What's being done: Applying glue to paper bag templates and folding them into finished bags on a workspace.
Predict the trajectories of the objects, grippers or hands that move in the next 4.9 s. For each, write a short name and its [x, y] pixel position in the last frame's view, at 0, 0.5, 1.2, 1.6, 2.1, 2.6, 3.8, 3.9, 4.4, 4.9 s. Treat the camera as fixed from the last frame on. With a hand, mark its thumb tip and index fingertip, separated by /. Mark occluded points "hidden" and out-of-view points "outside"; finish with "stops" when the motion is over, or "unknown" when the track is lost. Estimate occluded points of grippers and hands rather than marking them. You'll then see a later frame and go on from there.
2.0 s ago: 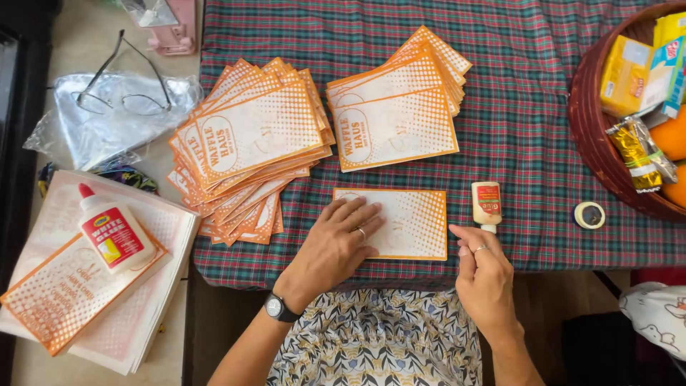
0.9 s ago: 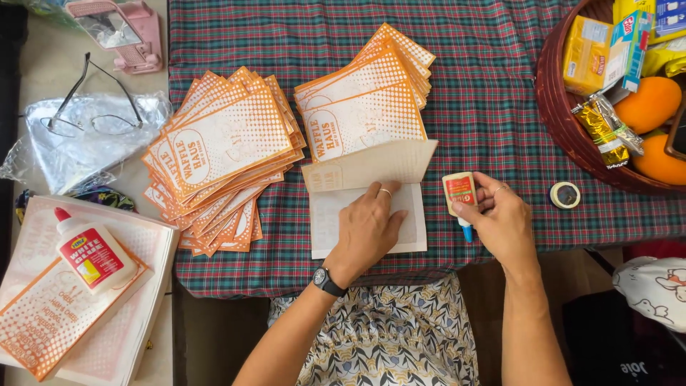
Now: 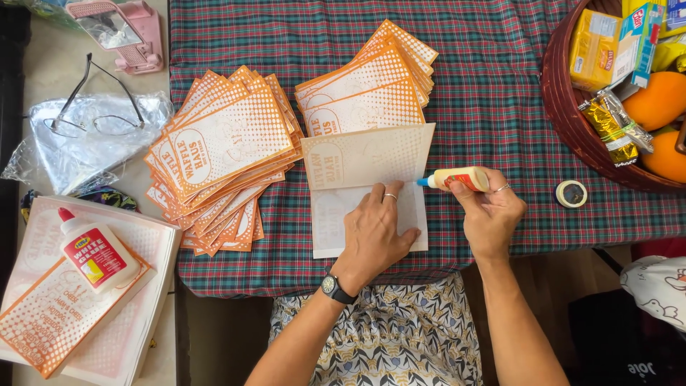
small glue bottle with blue nozzle: [459, 180] [469, 237] [480, 243] [493, 245] [458, 253] [462, 257] [381, 249] [364, 249] [481, 192] [468, 188]
orange and white Waffle Haus paper bag: [368, 193] [367, 189] [368, 184] [369, 186] [369, 185] [368, 185] [370, 179] [370, 177] [365, 204] [366, 219]
left hand: [413, 235]/[398, 184] [409, 238]/[398, 182] [414, 233]/[401, 178] [420, 233]/[402, 181] [418, 232]/[402, 183] [426, 229]/[402, 179] [397, 193]/[397, 190] [399, 190]/[400, 191] [395, 214]/[392, 203] [375, 278]/[373, 279]
right hand: [453, 179]/[462, 174] [463, 240]/[473, 232] [477, 248]/[485, 240] [493, 250]/[507, 239] [452, 259]/[464, 244] [457, 262]/[469, 248] [381, 252]/[385, 240] [360, 253]/[365, 240] [487, 177]/[490, 168] [429, 243]/[423, 234]

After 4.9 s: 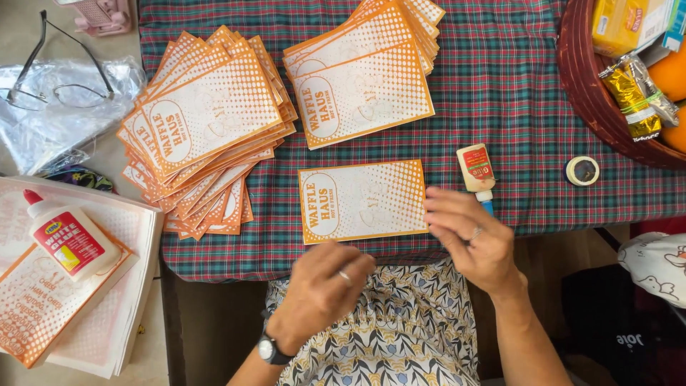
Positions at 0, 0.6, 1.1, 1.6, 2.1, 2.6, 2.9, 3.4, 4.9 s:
orange and white Waffle Haus paper bag: [363, 200] [362, 200] [362, 200] [363, 201] [362, 202] [361, 200] [363, 201] [357, 187] [227, 104]
orange and white Waffle Haus paper bag: [363, 93] [363, 93] [363, 93] [363, 93] [363, 93] [363, 93] [363, 93] [363, 93] [378, 194]
left hand: [373, 262]/[371, 264] [315, 246]/[330, 232] [330, 248]/[331, 233] [326, 248]/[328, 233] [317, 242]/[317, 235] [390, 202]/[390, 165] [314, 193]/[298, 166] [405, 280]/[376, 210] [357, 191]/[358, 188]
right hand: [431, 225]/[424, 216] [419, 236]/[418, 228] [413, 226]/[420, 220] [420, 230]/[410, 172] [418, 233]/[408, 169] [413, 232]/[404, 167] [413, 234]/[406, 166] [418, 172]/[415, 156] [444, 207]/[428, 209]

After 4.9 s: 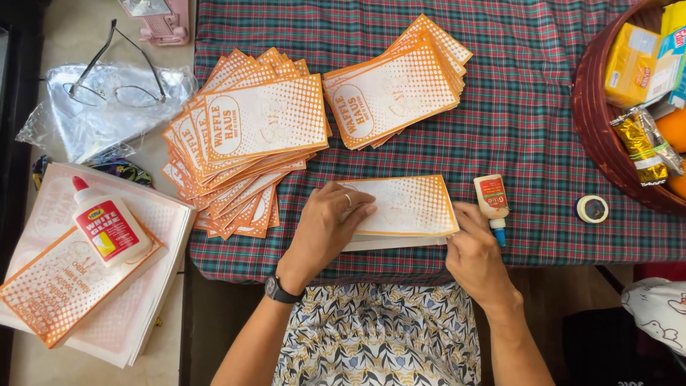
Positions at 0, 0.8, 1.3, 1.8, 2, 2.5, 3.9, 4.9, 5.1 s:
small glue bottle with blue nozzle: [491, 198] [498, 196] [478, 197] [476, 199] [484, 226] [422, 243] [490, 200] stops
orange and white Waffle Haus paper bag: [394, 209] [385, 194] [383, 182] [382, 180] [382, 181] [384, 190] [373, 217] stops
left hand: [373, 205]/[374, 203] [419, 206]/[410, 176] [423, 227]/[410, 171] [421, 228]/[411, 172] [422, 229]/[412, 172] [407, 201]/[409, 194] [278, 318]/[280, 278] [335, 253]/[336, 243] [333, 253]/[336, 244]
right hand: [452, 228]/[437, 229] [480, 201]/[500, 182] [466, 199]/[478, 187] [465, 200]/[475, 192] [472, 229]/[484, 220] [411, 245]/[422, 234] [450, 202]/[431, 181] [424, 258]/[420, 250] [422, 258]/[417, 250]

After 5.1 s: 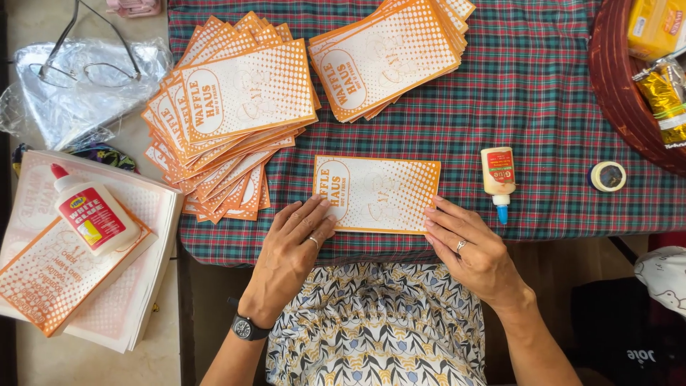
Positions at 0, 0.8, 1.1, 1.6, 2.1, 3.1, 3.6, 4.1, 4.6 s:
small glue bottle with blue nozzle: [498, 174] [498, 174] [498, 174] [498, 174] [498, 174] [498, 174] [498, 174] [503, 168] [480, 197]
orange and white Waffle Haus paper bag: [376, 194] [376, 194] [378, 193] [375, 193] [372, 189] [378, 233] [242, 76] [238, 82] [238, 82]
orange and white Waffle Haus paper bag: [385, 59] [385, 59] [385, 59] [385, 59] [385, 59] [391, 57] [390, 181] [393, 182] [395, 175]
left hand: [331, 231]/[334, 222] [324, 227]/[333, 223] [323, 224]/[333, 219] [327, 230]/[333, 217] [419, 196]/[412, 154] [348, 267]/[394, 217] [289, 123]/[246, 72] [379, 186]/[379, 170] [372, 159]/[371, 161]
right hand: [425, 234]/[420, 225] [423, 232]/[420, 227] [426, 231]/[424, 223] [427, 237]/[433, 164] [431, 234]/[432, 163] [425, 85]/[399, 68] [420, 217]/[413, 202] [495, 187]/[509, 165] [477, 195]/[466, 179]

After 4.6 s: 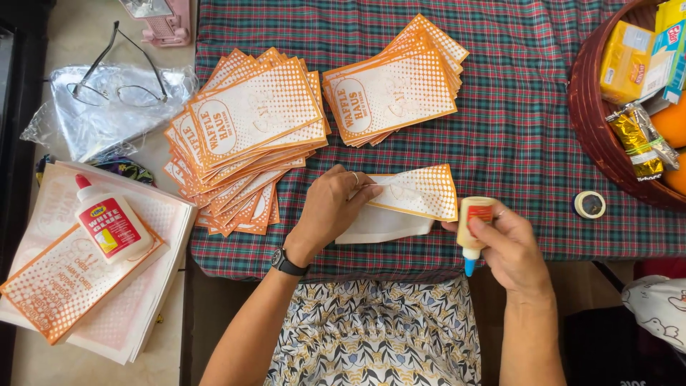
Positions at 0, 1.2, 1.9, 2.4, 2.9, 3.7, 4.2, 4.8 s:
small glue bottle with blue nozzle: [475, 225] [479, 219] [481, 219] [516, 199] [521, 181] stops
orange and white Waffle Haus paper bag: [397, 202] [387, 208] [388, 197] [389, 206] [387, 184] [395, 191] [397, 201] [397, 204]
left hand: [376, 186]/[374, 188] [419, 226]/[439, 194] [414, 215]/[433, 188] [406, 216]/[421, 187] [424, 217]/[421, 168] [446, 229]/[426, 169] [447, 228]/[428, 169] [441, 232]/[428, 169]
right hand: [472, 223]/[461, 208] [476, 207]/[459, 195] [480, 207]/[460, 198] [520, 193]/[520, 182] [434, 232]/[447, 215] [461, 229]/[461, 214] [458, 232]/[463, 216] [450, 234]/[462, 218]

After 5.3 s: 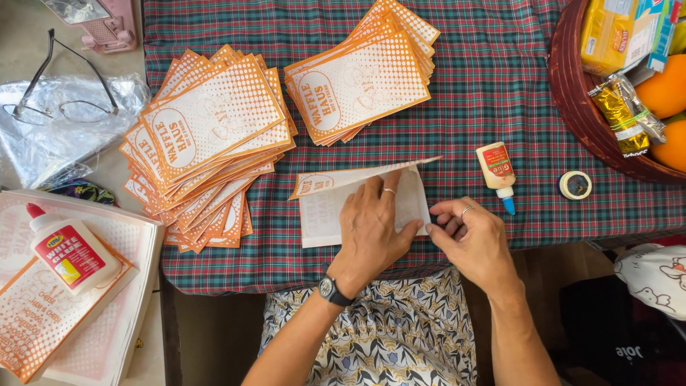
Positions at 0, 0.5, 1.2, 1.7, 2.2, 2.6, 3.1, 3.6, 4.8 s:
left hand: [416, 224]/[395, 169] [414, 227]/[387, 188] [426, 229]/[389, 188] [412, 234]/[388, 196] [418, 230]/[393, 173] [411, 232]/[389, 184] [413, 231]/[391, 174] [415, 230]/[393, 174] [405, 213]/[410, 170]

